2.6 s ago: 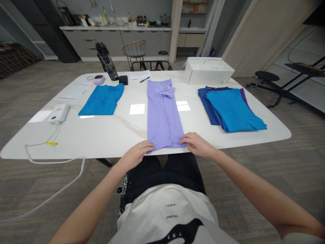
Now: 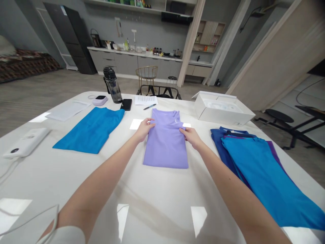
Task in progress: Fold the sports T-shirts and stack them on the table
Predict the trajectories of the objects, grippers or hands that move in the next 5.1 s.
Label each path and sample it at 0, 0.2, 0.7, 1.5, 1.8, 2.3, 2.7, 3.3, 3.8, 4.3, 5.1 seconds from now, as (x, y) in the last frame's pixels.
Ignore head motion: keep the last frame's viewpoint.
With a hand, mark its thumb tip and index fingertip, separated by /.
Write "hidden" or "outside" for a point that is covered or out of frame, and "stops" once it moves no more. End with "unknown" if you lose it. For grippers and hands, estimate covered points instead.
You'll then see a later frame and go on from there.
lavender sports T-shirt: (166, 138) (168, 129) (166, 130) (166, 133) (166, 131) (166, 130) (166, 130) (166, 130) (166, 130) (166, 130) (164, 165)
left hand: (157, 124)/(155, 121) (160, 101)/(158, 98) (156, 107)/(155, 103) (164, 114)/(161, 111) (166, 122)/(166, 119) (167, 134)/(164, 125) (163, 140)/(163, 131) (164, 151)/(160, 139) (155, 158)/(154, 147) (145, 152)/(151, 149) (125, 208)/(141, 203)
right hand: (179, 128)/(180, 132) (183, 107)/(184, 112) (176, 109)/(177, 112) (170, 114)/(173, 112) (167, 119)/(166, 117) (169, 132)/(168, 126) (166, 135)/(165, 130) (168, 147)/(171, 138) (172, 156)/(178, 145) (183, 153)/(181, 150) (191, 205)/(186, 207)

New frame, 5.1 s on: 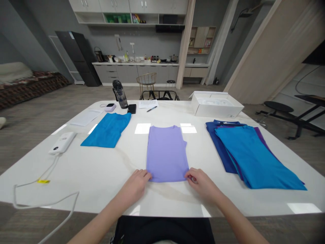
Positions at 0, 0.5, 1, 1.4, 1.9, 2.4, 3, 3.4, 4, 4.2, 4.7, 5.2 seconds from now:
lavender sports T-shirt: (167, 152) (167, 161) (167, 161) (167, 160) (196, 173) (274, 157) (250, 151) stops
left hand: (140, 182)/(151, 180) (152, 148)/(150, 141) (154, 137)/(151, 134) (156, 131)/(157, 130) (197, 138)/(198, 137) (245, 124)/(244, 123) (226, 125)/(218, 119) (219, 136)/(219, 132) (157, 133)/(160, 129) (131, 133)/(132, 128) (129, 120)/(127, 118) (132, 121)/(134, 123)
right hand: (189, 178)/(185, 180) (181, 150)/(184, 144) unknown

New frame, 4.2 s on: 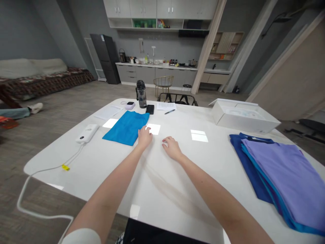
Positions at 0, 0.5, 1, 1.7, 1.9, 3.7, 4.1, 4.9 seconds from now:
bright blue sports T-shirt: (126, 127) (125, 128) (128, 128) (160, 151) (163, 159) (184, 169) (182, 168) (177, 162)
left hand: (150, 133)/(151, 129) (147, 120)/(146, 118) (152, 122)/(153, 124) (184, 173)/(183, 177) (157, 137)/(152, 131) (174, 128)/(174, 129) (186, 135)/(184, 131) (141, 125)/(140, 121)
right hand: (164, 144)/(162, 142) (158, 141)/(160, 142) (162, 136)/(162, 138) (169, 153)/(168, 150) (175, 159)/(174, 159) (198, 138)/(199, 136) stops

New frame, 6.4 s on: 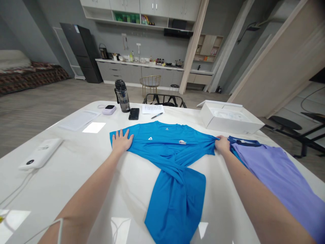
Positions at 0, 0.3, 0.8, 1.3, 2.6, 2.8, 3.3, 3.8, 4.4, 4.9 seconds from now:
bright blue sports T-shirt: (172, 171) (173, 169) (171, 167) (171, 167) (169, 160) (170, 161) (165, 168) (161, 170) (163, 177) (169, 182)
left hand: (133, 135)/(128, 130) (134, 134)/(129, 128) (155, 130)/(152, 126) unknown
right hand: (217, 141)/(216, 138) (205, 134)/(204, 128) (179, 131)/(182, 127) (179, 127)/(181, 123) (184, 160)/(184, 160) (186, 176)/(189, 176) outside (186, 214)/(181, 212) outside/(205, 243) outside

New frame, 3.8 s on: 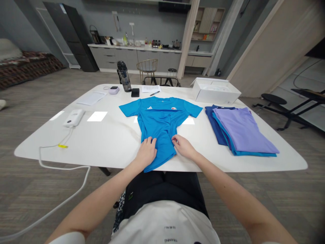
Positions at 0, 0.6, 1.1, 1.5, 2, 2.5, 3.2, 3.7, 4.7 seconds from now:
bright blue sports T-shirt: (159, 127) (161, 130) (165, 132) (165, 133) (165, 133) (166, 133) (167, 135) (167, 135) (164, 132)
left hand: (154, 148)/(157, 140) (148, 155)/(149, 152) (147, 161)/(144, 157) (165, 173)/(165, 169) (175, 166)/(174, 167) (177, 166)/(175, 169) (157, 134)/(154, 126) (151, 106)/(148, 102) (155, 97)/(153, 95)
right hand: (174, 141)/(172, 142) (182, 153)/(184, 152) (202, 162)/(208, 166) (187, 173)/(183, 173) (187, 168)/(186, 161) (204, 160)/(201, 160) (190, 138)/(188, 137) (177, 106)/(179, 104) (174, 97)/(176, 96)

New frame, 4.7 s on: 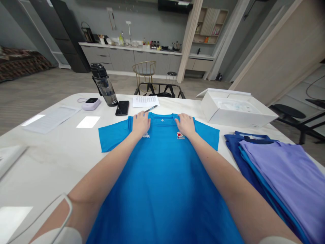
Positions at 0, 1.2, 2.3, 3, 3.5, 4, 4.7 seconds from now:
left hand: (149, 119)/(146, 115) (157, 130)/(152, 124) (123, 131)/(114, 130) (112, 123)/(109, 126) (109, 123)/(106, 124) (145, 133)/(144, 126) (163, 197)/(163, 174)
right hand: (177, 119)/(180, 116) (179, 128)/(183, 123) (198, 133)/(209, 133) (206, 125)/(207, 126) (209, 125)/(209, 125) (180, 132)/(181, 127) (174, 195)/(174, 172)

